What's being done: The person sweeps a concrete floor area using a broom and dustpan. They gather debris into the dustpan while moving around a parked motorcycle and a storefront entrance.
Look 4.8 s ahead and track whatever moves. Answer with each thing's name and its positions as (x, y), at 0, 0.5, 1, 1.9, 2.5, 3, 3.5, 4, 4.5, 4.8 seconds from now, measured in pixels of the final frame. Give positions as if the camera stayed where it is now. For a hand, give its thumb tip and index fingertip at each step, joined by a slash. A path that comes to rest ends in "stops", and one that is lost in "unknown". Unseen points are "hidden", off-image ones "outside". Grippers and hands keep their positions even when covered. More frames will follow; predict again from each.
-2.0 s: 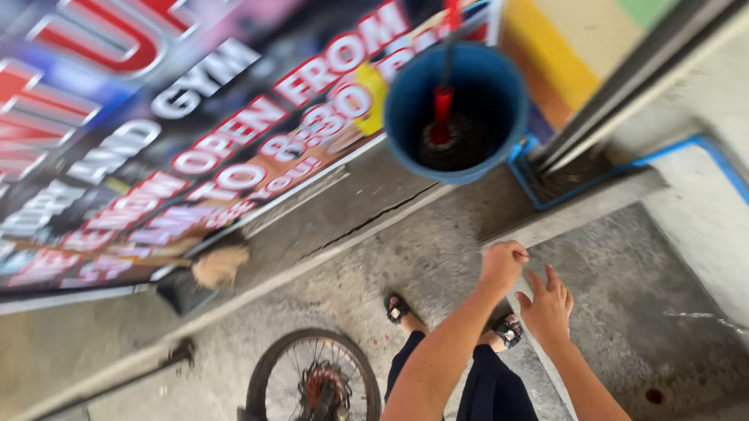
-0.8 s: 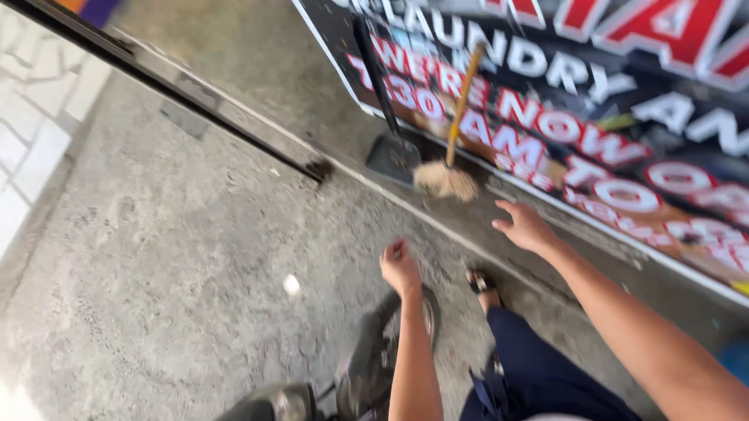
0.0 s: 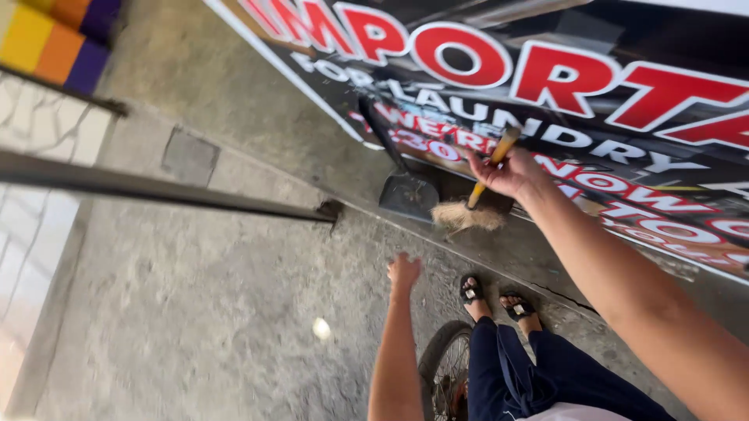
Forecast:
yellow-handled straw broom: (476, 193) (490, 233) (504, 247) (678, 331) (553, 290) (469, 256) (432, 234) (400, 200) (392, 168) (367, 226)
black long-handled dustpan: (403, 175) (408, 178) (450, 201) (583, 305) (445, 272) (400, 280) (378, 310) (372, 320) (364, 329) (349, 320)
left hand: (419, 256)/(405, 250) (393, 125)/(352, 110) (501, 201)/(497, 184) (595, 322)/(580, 316) (427, 300)/(422, 305) (348, 300)/(343, 309) (317, 337)/(313, 343) (306, 359)/(303, 366) (291, 369)/(291, 375) (269, 346)/(268, 351)
right hand: (495, 141)/(485, 145) (501, 236)/(494, 241) (560, 282)/(559, 290) (676, 373)/(686, 380) (541, 334)/(551, 335) (475, 304)/(481, 302) (441, 261)/(445, 257) (405, 221)/(410, 218) (393, 202)/(391, 200) (366, 215)/(369, 221)

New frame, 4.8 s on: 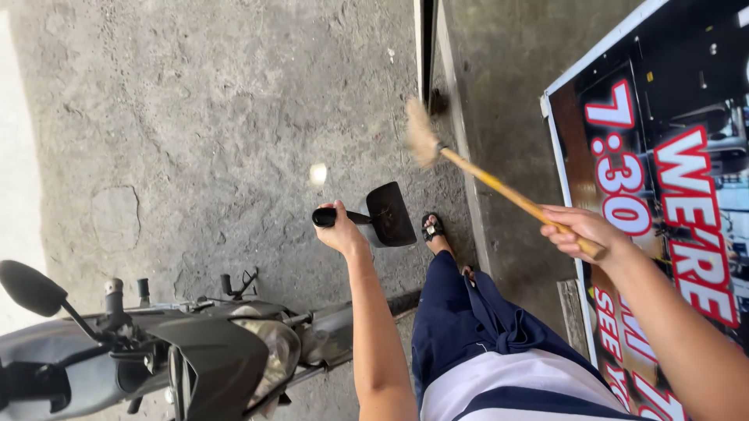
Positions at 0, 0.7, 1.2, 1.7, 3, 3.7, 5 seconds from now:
yellow-handled straw broom: (482, 177) (504, 102) (430, 115) (376, 107) outside outside outside
black long-handled dustpan: (374, 219) (334, 167) (324, 156) (301, 158) outside outside outside
left hand: (337, 203)/(333, 207) (308, 168)/(301, 170) (302, 156)/(297, 162) (257, 173)/(255, 179) outside outside outside
right hand: (550, 209)/(541, 213) (542, 156)/(545, 145) (464, 135)/(467, 142) (397, 95)/(393, 114) outside outside outside

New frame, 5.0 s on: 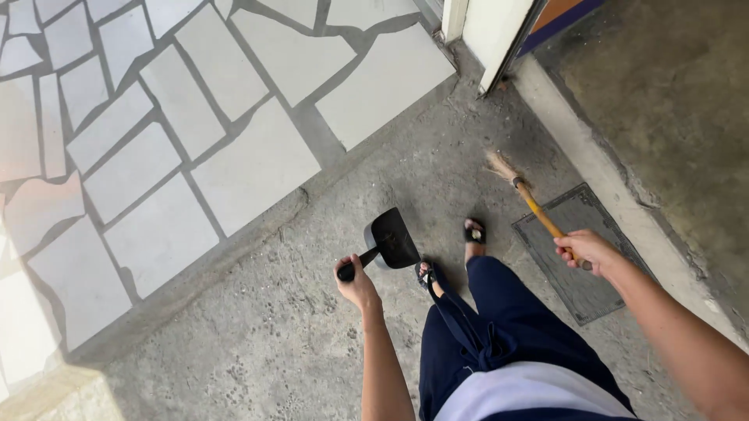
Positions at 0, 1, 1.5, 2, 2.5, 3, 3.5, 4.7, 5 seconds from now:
yellow-handled straw broom: (531, 202) (486, 131) (468, 131) (440, 94) (419, 148) (440, 225) (446, 246) (332, 183) (302, 288)
black long-handled dustpan: (383, 246) (405, 187) (393, 189) (390, 217) (384, 281) (376, 322) (375, 331) (351, 367) (349, 359)
left hand: (352, 255)/(350, 260) (376, 227)/(373, 229) (373, 237)/(371, 241) (370, 280)/(369, 284) (362, 360)/(366, 361) (358, 396)/(362, 394) (356, 404)/(360, 405) outside outside
right hand: (556, 241)/(557, 245) (521, 153)/(520, 158) (480, 159)/(481, 164) (450, 137)/(457, 140) (466, 177)/(462, 166) (497, 249)/(490, 236) (483, 265)/(485, 265) (355, 204)/(360, 202) (332, 263)/(335, 263)

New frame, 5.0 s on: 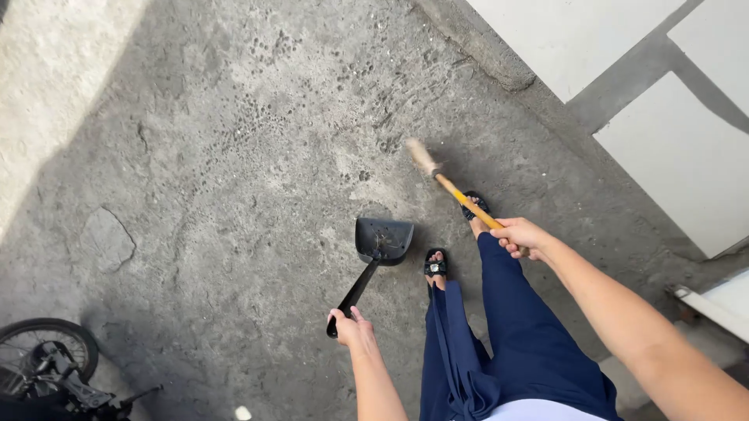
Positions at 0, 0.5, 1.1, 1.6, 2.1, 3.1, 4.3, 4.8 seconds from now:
yellow-handled straw broom: (452, 189) (471, 141) (392, 195) (433, 247) (510, 417) (462, 409) (595, 418) (557, 391)
black long-handled dustpan: (379, 253) (383, 242) (383, 287) (459, 379) outside outside hidden (704, 418)
left hand: (333, 312)/(333, 313) (356, 332)/(357, 332) (398, 367)/(398, 369) outside outside outside unknown
right hand: (497, 234)/(491, 229) (488, 175)/(488, 174) (434, 208)/(434, 205) (465, 245)/(466, 244) (537, 382)/(531, 384) (458, 377)/(459, 374) (570, 383)/(566, 380) (572, 361)/(572, 356)

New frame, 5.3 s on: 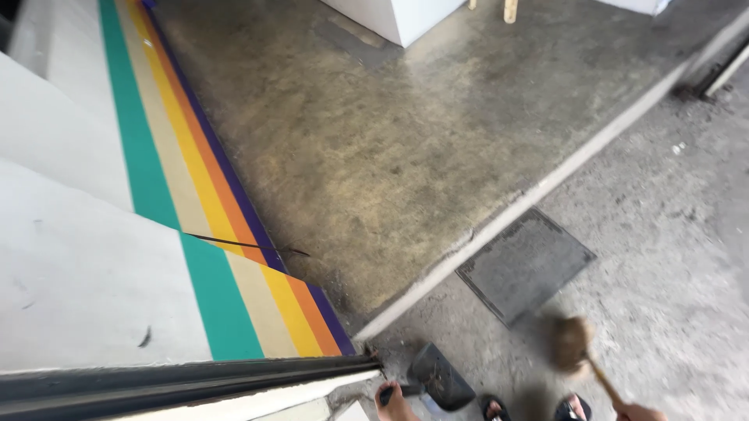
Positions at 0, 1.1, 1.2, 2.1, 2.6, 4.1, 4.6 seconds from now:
yellow-handled straw broom: hidden (715, 275) (676, 247) (664, 153) (656, 135) outside outside
black long-handled dustpan: (429, 384) (579, 260) (599, 250) (646, 171) (638, 153) (714, 88) (730, 74)
left hand: (392, 378)/(387, 381) (533, 270)/(526, 272) (551, 255)/(544, 258) (595, 171)/(587, 173) (592, 159)/(584, 160) (673, 98)/(663, 101) (689, 82)/(680, 87)

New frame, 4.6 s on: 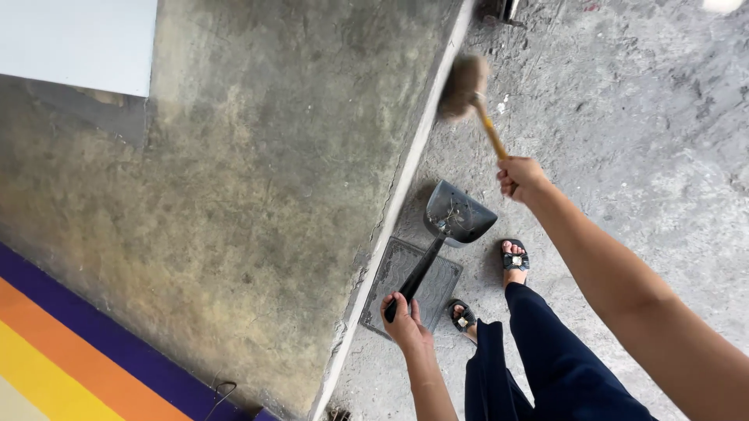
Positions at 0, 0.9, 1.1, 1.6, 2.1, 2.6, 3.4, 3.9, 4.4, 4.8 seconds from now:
yellow-handled straw broom: (483, 117) (531, 129) (591, 168) (565, 228) (497, 282) (519, 312) (679, 369) (743, 411) outside outside
black long-handled dustpan: (448, 227) (456, 241) (458, 249) (455, 294) (444, 341) (460, 342) (557, 341) (665, 357) outside outside
left hand: (398, 295)/(394, 297) (407, 301)/(404, 305) (407, 312)/(404, 315) (400, 352)/(396, 353) (395, 378)/(394, 379) (423, 379)/(426, 383) (507, 389)/(509, 385) (603, 387)/(603, 381) (719, 407)/(711, 399) outside
right hand: (495, 166)/(492, 162) (553, 185)/(551, 183) (574, 227)/(574, 222) (571, 287)/(572, 280) (532, 338)/(529, 330) (521, 379)/(520, 376) outside/(681, 418) outside outside outside

